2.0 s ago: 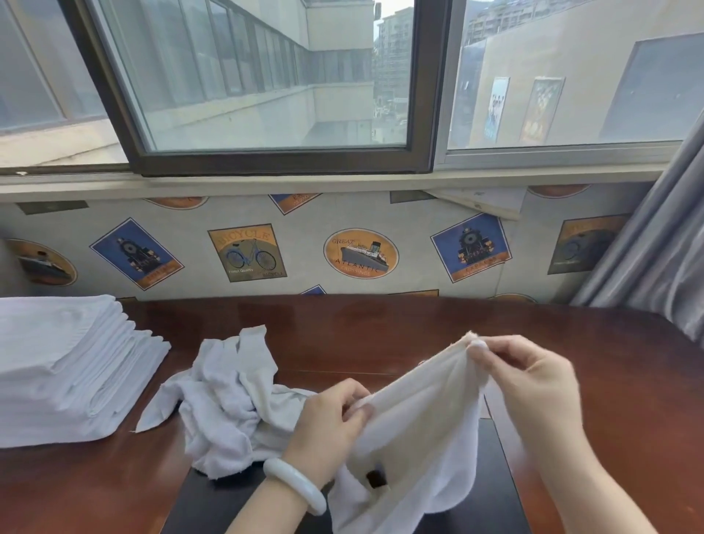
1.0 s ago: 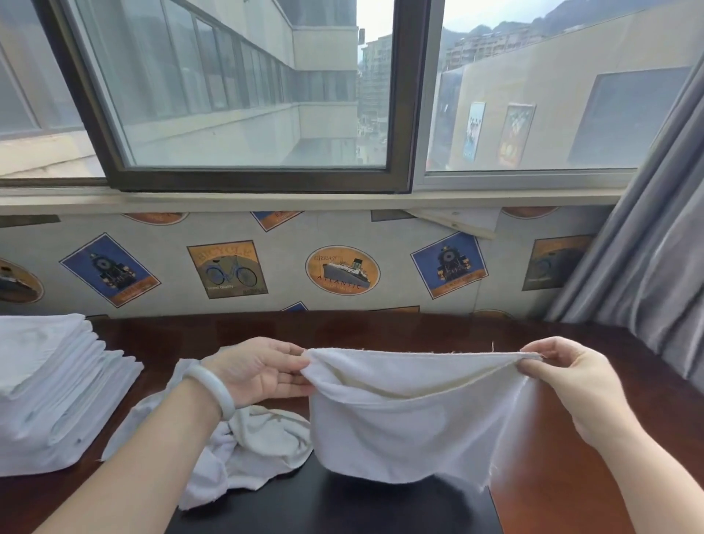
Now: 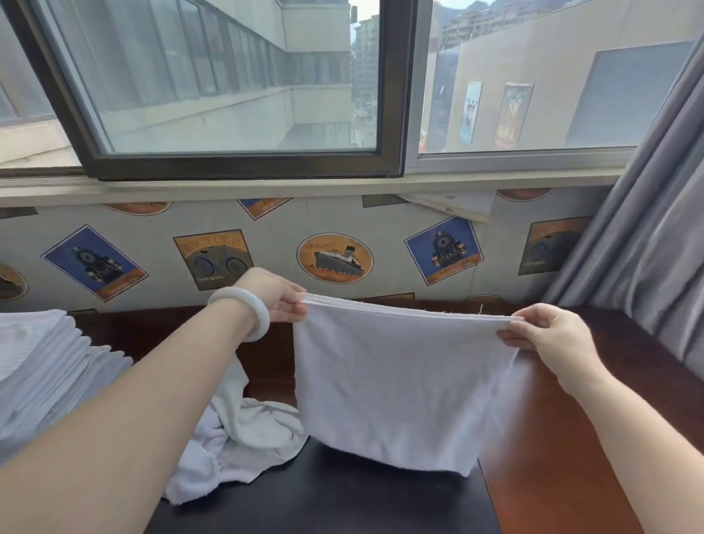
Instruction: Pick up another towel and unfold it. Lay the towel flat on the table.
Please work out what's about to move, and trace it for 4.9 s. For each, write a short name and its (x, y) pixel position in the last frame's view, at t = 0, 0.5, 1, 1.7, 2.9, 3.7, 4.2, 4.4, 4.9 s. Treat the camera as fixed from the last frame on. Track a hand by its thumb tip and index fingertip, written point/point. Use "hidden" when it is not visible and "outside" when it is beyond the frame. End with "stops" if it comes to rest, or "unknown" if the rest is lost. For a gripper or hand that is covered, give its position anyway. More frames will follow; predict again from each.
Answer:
white towel with frayed edge: (401, 383) (403, 440) (406, 498) (404, 517) (410, 455) (397, 478) stops
left hand: (297, 304)/(302, 299) (297, 503)/(297, 503) outside outside/(323, 520) (346, 514)/(335, 472) (345, 514)/(334, 472) (355, 458)/(345, 431) (347, 456)/(339, 425) outside
right hand: (511, 326)/(512, 325) (511, 516)/(514, 501) outside outside/(468, 522) (340, 415)/(313, 417) (347, 443)/(340, 427) (432, 444)/(440, 420) (443, 436)/(462, 412) outside

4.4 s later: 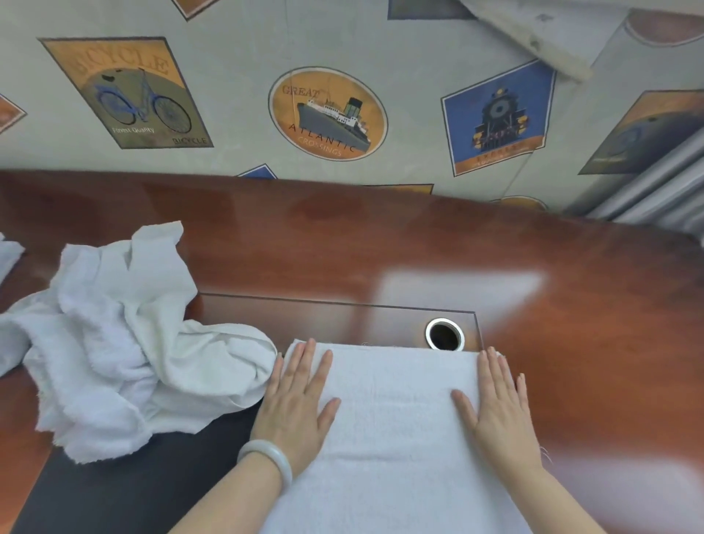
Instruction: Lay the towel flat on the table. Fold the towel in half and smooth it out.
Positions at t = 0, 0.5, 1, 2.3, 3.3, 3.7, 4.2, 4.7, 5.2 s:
white towel with frayed edge: (396, 446) (396, 446) (406, 519) (420, 525) (405, 501) (405, 501) (405, 501) (406, 503) (380, 523)
left hand: (331, 400)/(322, 357) outside/(310, 528) outside (278, 439)/(282, 442) (355, 491)/(346, 435) (388, 504)/(381, 446) (312, 501)/(307, 451) (274, 505)/(244, 467) (229, 517)/(241, 484)
right hand: (459, 388)/(484, 354) outside/(467, 533) outside (536, 481)/(534, 489) (432, 477)/(444, 433) (430, 494)/(441, 442) (492, 517)/(500, 466) (521, 526)/(538, 510) (475, 474)/(475, 473)

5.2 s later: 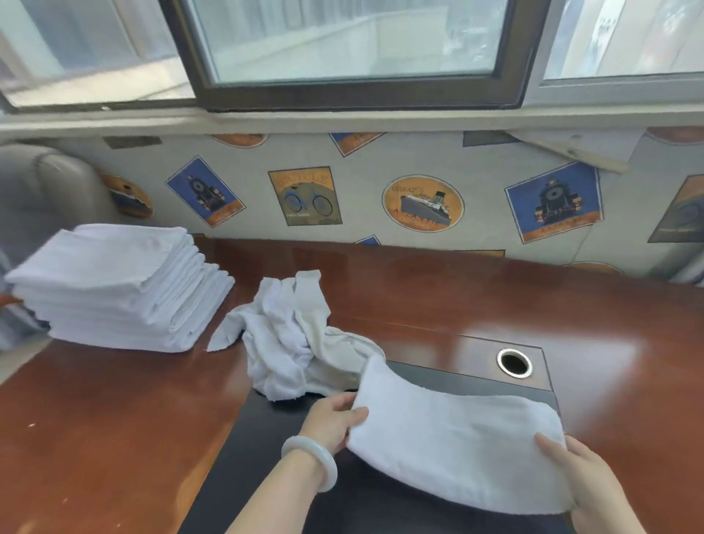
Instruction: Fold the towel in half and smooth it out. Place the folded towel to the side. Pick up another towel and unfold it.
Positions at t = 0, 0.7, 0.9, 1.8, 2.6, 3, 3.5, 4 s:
white towel with frayed edge: (456, 446) (187, 287) (108, 288) (103, 257) (113, 255) stops
off-white towel: (328, 341) (328, 341) (328, 341) (328, 341) (328, 341) (328, 341) (319, 323) (335, 331)
fluffy bluish-white towel: (269, 339) (269, 339) (269, 339) (269, 339) (269, 339) (269, 339) (241, 307) (271, 324)
left hand: (365, 417)/(370, 405) (99, 288)/(111, 277) (15, 286)/(28, 277) (25, 252)/(32, 255) (58, 242)/(63, 219) (88, 257)/(116, 243) (238, 325)/(255, 308) (302, 422)/(321, 364)
right hand: (528, 434)/(531, 440) (255, 262)/(254, 269) (186, 267)/(195, 269) (156, 244)/(159, 247) (152, 255)/(167, 236) (160, 269)/(189, 251) (306, 366)/(322, 358) (359, 339)/(368, 349)

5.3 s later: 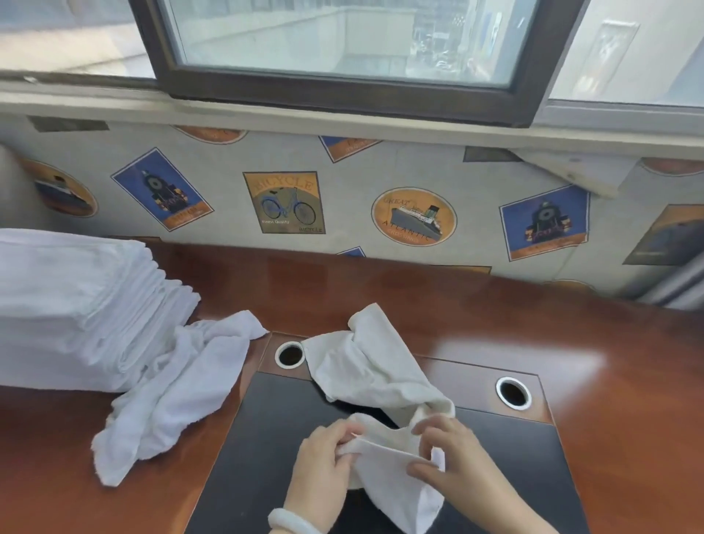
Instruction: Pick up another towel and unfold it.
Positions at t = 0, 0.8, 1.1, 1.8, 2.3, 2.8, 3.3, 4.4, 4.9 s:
off-white towel: (385, 402) (411, 429) (409, 420) (504, 509) (398, 467) (472, 421) (479, 481) outside outside
left hand: (352, 451)/(373, 433) (378, 476)/(356, 470) (374, 466)/(374, 474) (359, 420)/(345, 380) (280, 393)/(297, 380) (261, 354)/(272, 343) (442, 459)/(455, 475) (445, 445)/(455, 443) (454, 459)/(463, 441)
right hand: (405, 470)/(423, 472) (431, 527)/(421, 509) (423, 510)/(411, 514) (420, 445)/(406, 446) (442, 364)/(428, 366) (602, 436)/(595, 427) (483, 482)/(481, 427) (454, 458)/(458, 463) (457, 453)/(459, 427)

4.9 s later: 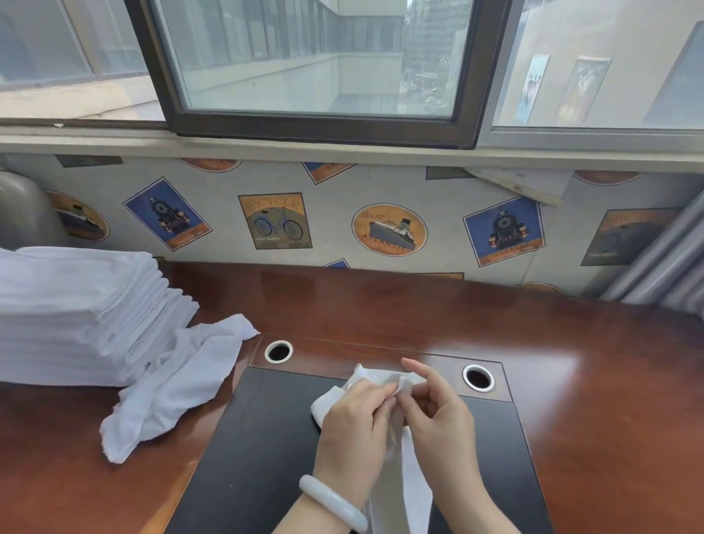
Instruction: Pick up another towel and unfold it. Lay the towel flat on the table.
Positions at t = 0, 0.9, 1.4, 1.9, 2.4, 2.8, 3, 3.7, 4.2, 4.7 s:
off-white towel: (396, 457) (425, 358) (406, 332) (393, 255) (376, 414) (375, 444) (376, 451) stops
left hand: (394, 395)/(403, 384) (315, 329)/(327, 320) (288, 239)/(291, 243) (297, 193)/(299, 192) (276, 473)/(284, 465) outside/(273, 502) outside/(263, 501) (306, 473)/(298, 448) (341, 448)/(340, 423) (359, 402)/(358, 378)
right hand: (397, 392)/(396, 368) (539, 280)/(537, 274) (556, 267)/(555, 271) (515, 207)/(517, 206) (476, 496)/(481, 492) outside outside (425, 484)/(446, 453) (386, 434)/(388, 408) (373, 394)/(377, 374)

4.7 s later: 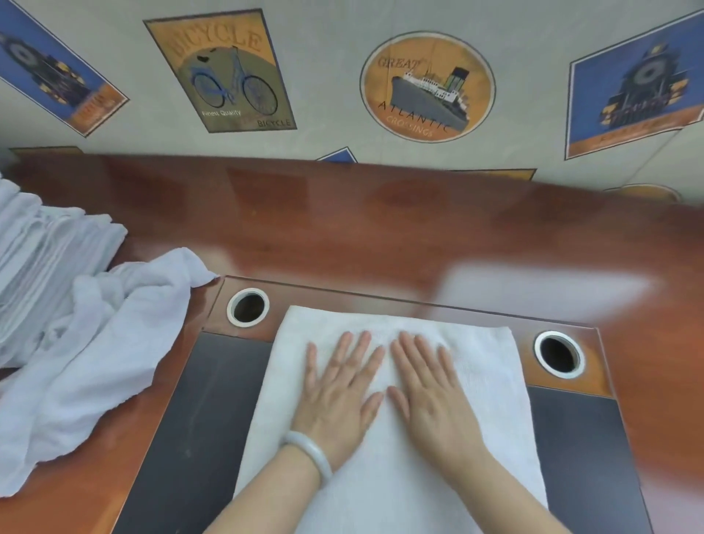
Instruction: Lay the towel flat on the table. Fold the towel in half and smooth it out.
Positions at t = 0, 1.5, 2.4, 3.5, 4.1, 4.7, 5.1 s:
off-white towel: (391, 435) (391, 435) (394, 496) (395, 467) (397, 461) (393, 469) (393, 469)
left hand: (372, 390)/(370, 349) outside/(304, 481) outside (273, 393)/(277, 397) (269, 385)/(276, 378) (266, 407)/(254, 400) (252, 458)/(245, 485)
right hand: (394, 380)/(399, 343) outside/(476, 497) outside (516, 411)/(512, 410) (519, 405)/(518, 389) (472, 447)/(485, 403) (455, 464)/(470, 419)

